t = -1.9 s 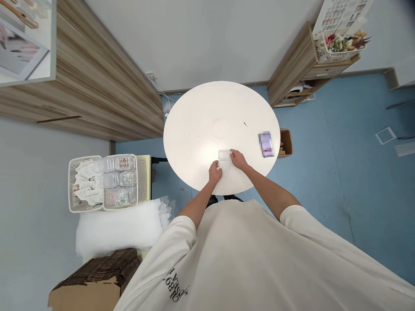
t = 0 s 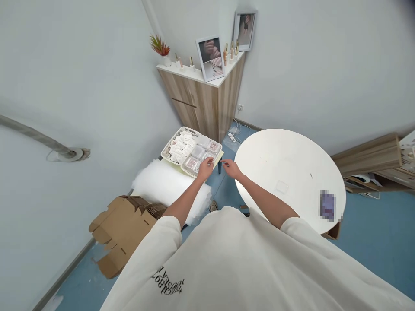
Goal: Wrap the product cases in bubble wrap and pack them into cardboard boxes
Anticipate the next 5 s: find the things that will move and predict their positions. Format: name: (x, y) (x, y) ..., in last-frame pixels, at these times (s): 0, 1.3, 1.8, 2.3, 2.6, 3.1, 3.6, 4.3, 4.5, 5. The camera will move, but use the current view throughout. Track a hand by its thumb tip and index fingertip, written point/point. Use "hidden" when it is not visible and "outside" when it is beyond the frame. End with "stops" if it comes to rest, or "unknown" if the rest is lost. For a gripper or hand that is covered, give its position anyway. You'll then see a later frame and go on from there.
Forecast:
card of press-on nails: hidden hidden (192, 145) (239, 157) (268, 173) (284, 195) (280, 195) stops
left hand: (211, 163)/(214, 158) (185, 154)/(186, 154) (190, 146)/(190, 146) (236, 156)/(236, 156) (261, 173)/(262, 171) (280, 195)/(278, 190) (274, 198)/(275, 194) (273, 198)/(277, 192) (274, 198)/(276, 191) (278, 191)/(276, 182)
right hand: (224, 165)/(220, 162) (203, 158)/(198, 156) (200, 156)/(199, 150) (243, 160)/(242, 161) (273, 174)/(270, 176) (291, 199)/(288, 197) (284, 201)/(281, 198) (281, 201)/(280, 195) (281, 200)/(279, 197) (287, 195)/(288, 189)

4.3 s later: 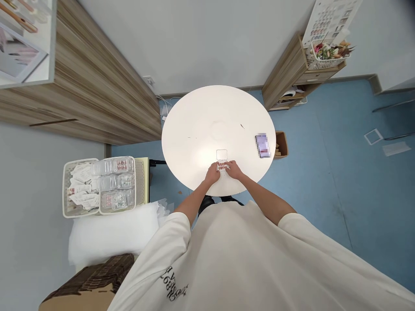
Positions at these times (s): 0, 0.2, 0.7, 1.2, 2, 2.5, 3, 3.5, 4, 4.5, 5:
card of press-on nails: (223, 165) (223, 165) (222, 165) (220, 160) (220, 160) (220, 159) (221, 155) stops
left hand: (218, 172)/(219, 163) (219, 171)/(219, 162) (219, 162)/(215, 153) (216, 160)/(216, 152) (215, 176)/(218, 163) (216, 179)/(218, 164) (218, 175)/(218, 160) (214, 188)/(212, 173) (187, 201)/(182, 188) (158, 235)/(153, 223) (152, 244)/(149, 234)
right hand: (227, 168)/(225, 163) (226, 168)/(225, 165) (227, 161)/(228, 153) (226, 162)/(227, 149) (229, 174)/(225, 162) (229, 177)/(224, 163) (227, 173)/(225, 158) (228, 178)/(224, 166) (199, 190)/(194, 180) (169, 223)/(166, 214) (155, 231)/(153, 221)

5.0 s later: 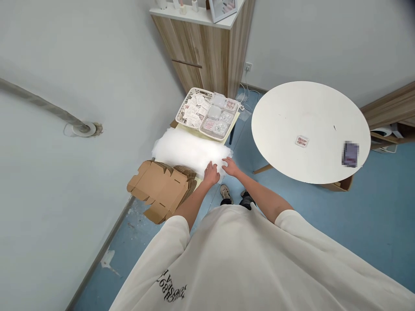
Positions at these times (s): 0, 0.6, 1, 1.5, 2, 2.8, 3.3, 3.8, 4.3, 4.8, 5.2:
bubble wrap sheet: (193, 153) (192, 152) (202, 154) (233, 153) (270, 144) (277, 142) (277, 140) (296, 129) (314, 118) (305, 113) (316, 117)
left hand: (218, 174)/(217, 166) (217, 174)/(216, 166) (225, 168)/(224, 159) (253, 163)/(252, 154) (281, 157)/(279, 150) (283, 160)/(284, 152) (281, 155)/(283, 148) (287, 147)/(290, 140) (292, 149)/(295, 143) (289, 148)/(292, 141) (293, 146)/(295, 140)
right hand: (223, 166)/(222, 160) (225, 163)/(223, 158) (240, 156)/(238, 154) (276, 151)/(275, 143) (314, 145)/(312, 140) (293, 144)/(288, 141) (293, 140)/(286, 136) unknown

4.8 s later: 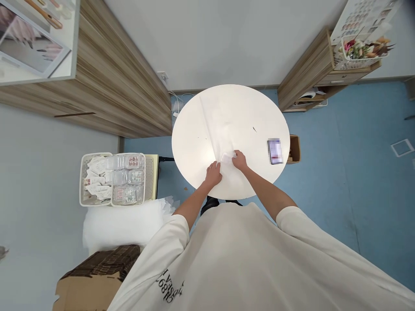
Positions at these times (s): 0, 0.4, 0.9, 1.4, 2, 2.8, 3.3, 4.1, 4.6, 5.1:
clear plastic case: (232, 155) (230, 157) (227, 160) (218, 160) (238, 157) (241, 168) (240, 168) hidden hidden hidden
card of press-on nails: hidden hidden (227, 160) (219, 160) (238, 158) (242, 169) (242, 170) hidden hidden hidden
bubble wrap sheet: (220, 130) (231, 130) (239, 133) (247, 131) (241, 131) (239, 142) (238, 139) (237, 136) (234, 141) (235, 143)
left hand: (219, 174)/(221, 163) (222, 170)/(223, 160) (223, 165)/(228, 153) (218, 167)/(216, 159) (240, 164)/(236, 157) (237, 176)/(241, 165) (237, 165)/(236, 163) (235, 174)/(242, 167) (234, 179)/(237, 170) (231, 180)/(231, 173)
right hand: (235, 158)/(234, 151) (246, 161)/(245, 151) (246, 171)/(245, 159) (243, 176)/(241, 163) (241, 178)/(238, 167) (246, 188)/(246, 182) (247, 171)/(247, 171) (247, 162)/(248, 160) (242, 179)/(239, 171) (237, 180)/(234, 173)

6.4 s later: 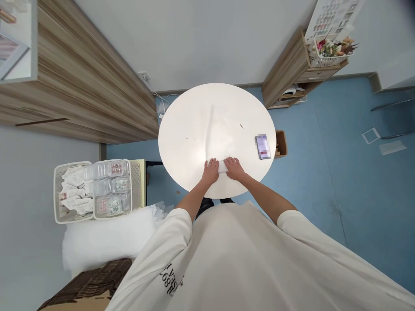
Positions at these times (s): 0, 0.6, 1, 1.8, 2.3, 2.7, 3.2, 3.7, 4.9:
bubble wrap sheet: (220, 141) (221, 146) (221, 145) (219, 154) (219, 154) (223, 154) (220, 162) stops
right hand: (228, 172)/(223, 161) (226, 180)/(224, 170) (229, 163)/(228, 158) (227, 179)/(224, 168) (225, 169)/(225, 160) (233, 169)/(234, 159) (228, 176)/(225, 166) (231, 168)/(231, 157) (229, 164)/(232, 163)

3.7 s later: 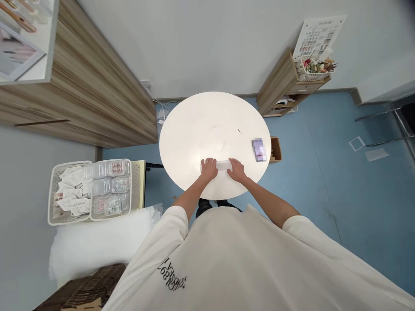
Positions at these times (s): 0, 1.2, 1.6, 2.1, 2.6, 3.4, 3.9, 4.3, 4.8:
bubble wrap sheet: (220, 163) (219, 163) (217, 160) (212, 160) (209, 163) (213, 154) (215, 155) (215, 154) (215, 161)
left hand: (214, 168)/(216, 161) (215, 170)/(222, 159) (216, 168)/(219, 156) (209, 168)/(211, 157) (207, 165)/(201, 164) (216, 166)/(215, 162) (213, 169)/(216, 161) (213, 170)/(218, 160) (214, 177)/(217, 167)
right hand: (229, 170)/(229, 159) (227, 166)/(230, 165) (223, 168)/(223, 163) (219, 167)/(217, 159) (218, 167)/(216, 161) (219, 167)/(217, 160) (223, 171)/(217, 165) (224, 171)/(217, 164) (222, 175)/(216, 170)

